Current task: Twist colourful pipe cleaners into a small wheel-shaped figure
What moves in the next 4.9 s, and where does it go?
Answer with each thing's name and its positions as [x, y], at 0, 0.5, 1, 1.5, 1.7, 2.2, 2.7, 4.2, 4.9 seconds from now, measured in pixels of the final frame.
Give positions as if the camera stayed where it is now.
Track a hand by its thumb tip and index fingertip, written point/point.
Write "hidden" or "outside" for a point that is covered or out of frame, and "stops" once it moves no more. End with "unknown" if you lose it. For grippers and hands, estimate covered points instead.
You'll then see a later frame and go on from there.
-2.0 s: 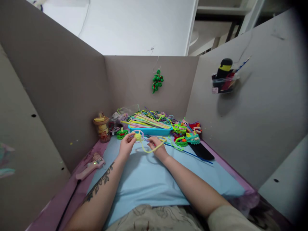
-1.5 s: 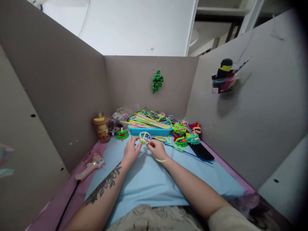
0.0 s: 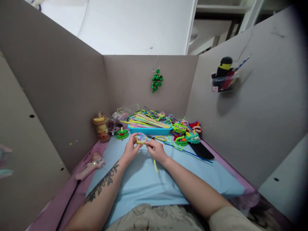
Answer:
yellow and lilac pipe cleaner figure: [141, 140] [141, 142] [140, 143] [128, 135] [125, 134] [139, 138] [146, 142] [147, 145] [148, 146]
left hand: [142, 144]/[139, 135] [142, 146]/[141, 135] [138, 145]/[140, 136] [130, 139]/[126, 132] [128, 138]/[122, 132] [140, 140]/[135, 133] [148, 145]/[146, 136] [149, 147]/[147, 138] [147, 147]/[147, 139]
right hand: [148, 146]/[143, 144] [146, 147]/[145, 148] [149, 152]/[147, 154] [161, 141]/[162, 143] [166, 134]/[166, 136] [149, 146]/[147, 140] [151, 141]/[150, 141] [152, 142]/[152, 142] [151, 145]/[150, 145]

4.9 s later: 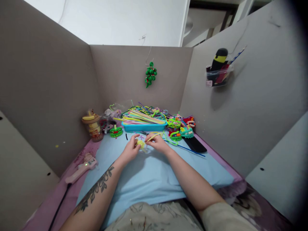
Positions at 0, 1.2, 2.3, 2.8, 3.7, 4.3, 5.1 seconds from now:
yellow and lilac pipe cleaner figure: [142, 144] [145, 140] [139, 140] [139, 140] [140, 140] [136, 142] [138, 145]
left hand: [141, 145]/[141, 137] [139, 142]/[138, 136] [141, 143]/[138, 136] [139, 144]/[139, 136] [139, 145]/[141, 138] [134, 145]/[135, 138] [135, 148]/[137, 142]
right hand: [145, 143]/[145, 143] [149, 136]/[149, 138] [144, 140]/[142, 142] [145, 142]/[144, 142] [144, 142]/[145, 141] [148, 148]/[148, 150] [149, 139]/[147, 140]

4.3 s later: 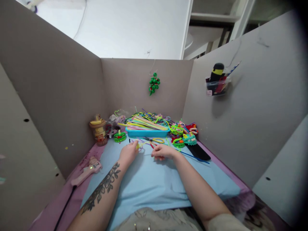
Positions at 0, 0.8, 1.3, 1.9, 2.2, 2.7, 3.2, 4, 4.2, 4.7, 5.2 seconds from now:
yellow and lilac pipe cleaner figure: [140, 147] [141, 149] [144, 148] [144, 145] [144, 145] [153, 144] [147, 146] [143, 148] [143, 150] [144, 151] [142, 147]
left hand: [137, 149]/[139, 143] [139, 152]/[140, 147] [141, 152]/[143, 145] [142, 149]/[141, 140] [142, 150]/[141, 151] [136, 155]/[137, 159] [140, 149]/[142, 142] [142, 151]/[144, 145] [142, 152]/[144, 147] [141, 153]/[146, 149] [139, 148]/[140, 144]
right hand: [151, 153]/[152, 155] [152, 144]/[151, 145] [149, 147]/[147, 148] [148, 148]/[145, 143] [148, 148]/[146, 142] [158, 142]/[155, 139] [152, 145]/[149, 143] [144, 151]/[144, 149] [144, 151]/[144, 150] [143, 153]/[144, 154] [146, 151]/[143, 149]

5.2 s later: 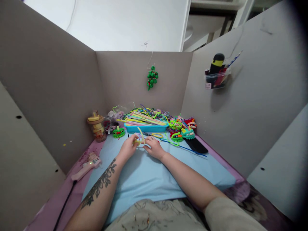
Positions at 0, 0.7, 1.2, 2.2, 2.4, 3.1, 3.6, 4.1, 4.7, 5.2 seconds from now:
left hand: [137, 143]/[139, 139] [140, 146]/[141, 144] [141, 146]/[139, 143] [139, 146]/[143, 144] [138, 144]/[140, 138] [143, 142]/[142, 136] [142, 143]/[143, 138] [141, 146]/[143, 138] [144, 148]/[142, 137] [141, 147]/[142, 136]
right hand: [145, 146]/[142, 144] [146, 144]/[143, 143] [145, 144]/[144, 147] [145, 146]/[144, 148] [145, 144]/[146, 145] [145, 142]/[145, 142] [147, 140]/[148, 139] [144, 144]/[144, 145] [146, 142]/[145, 144] [147, 140]/[146, 142]

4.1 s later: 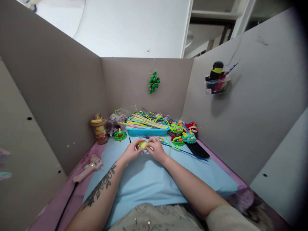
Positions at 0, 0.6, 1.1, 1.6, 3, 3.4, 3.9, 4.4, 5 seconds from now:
right hand: [146, 147]/[145, 148] [147, 145]/[147, 147] [148, 144]/[148, 145] [149, 143]/[148, 145] [145, 150]/[145, 150] [145, 151]/[146, 152] [145, 152]/[147, 152] [150, 145]/[148, 140] [146, 150]/[146, 150]

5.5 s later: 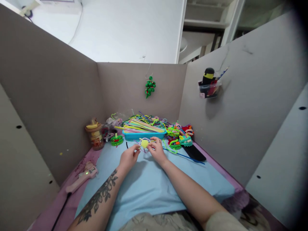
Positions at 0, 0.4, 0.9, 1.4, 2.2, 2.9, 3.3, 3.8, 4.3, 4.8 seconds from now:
yellow and lilac pipe cleaner figure: [145, 144] [141, 146] [139, 146] [139, 146] [141, 150] [143, 148] [142, 151] [147, 149] [141, 155] [140, 147]
left hand: [139, 151]/[140, 147] [140, 151]/[143, 149] [138, 150]/[141, 148] [138, 150]/[139, 147] [140, 150]/[138, 148] [140, 154]/[141, 145] [134, 151]/[137, 145] [131, 147]/[133, 143] [140, 159]/[141, 154] [139, 153]/[136, 152]
right hand: [148, 146]/[147, 147] [144, 149]/[144, 150] [145, 151]/[143, 151] [145, 151]/[143, 151] [145, 149]/[147, 149] [145, 151]/[144, 149] [146, 151]/[142, 148] [150, 148]/[146, 147] [146, 155]/[142, 155] [145, 150]/[143, 150]

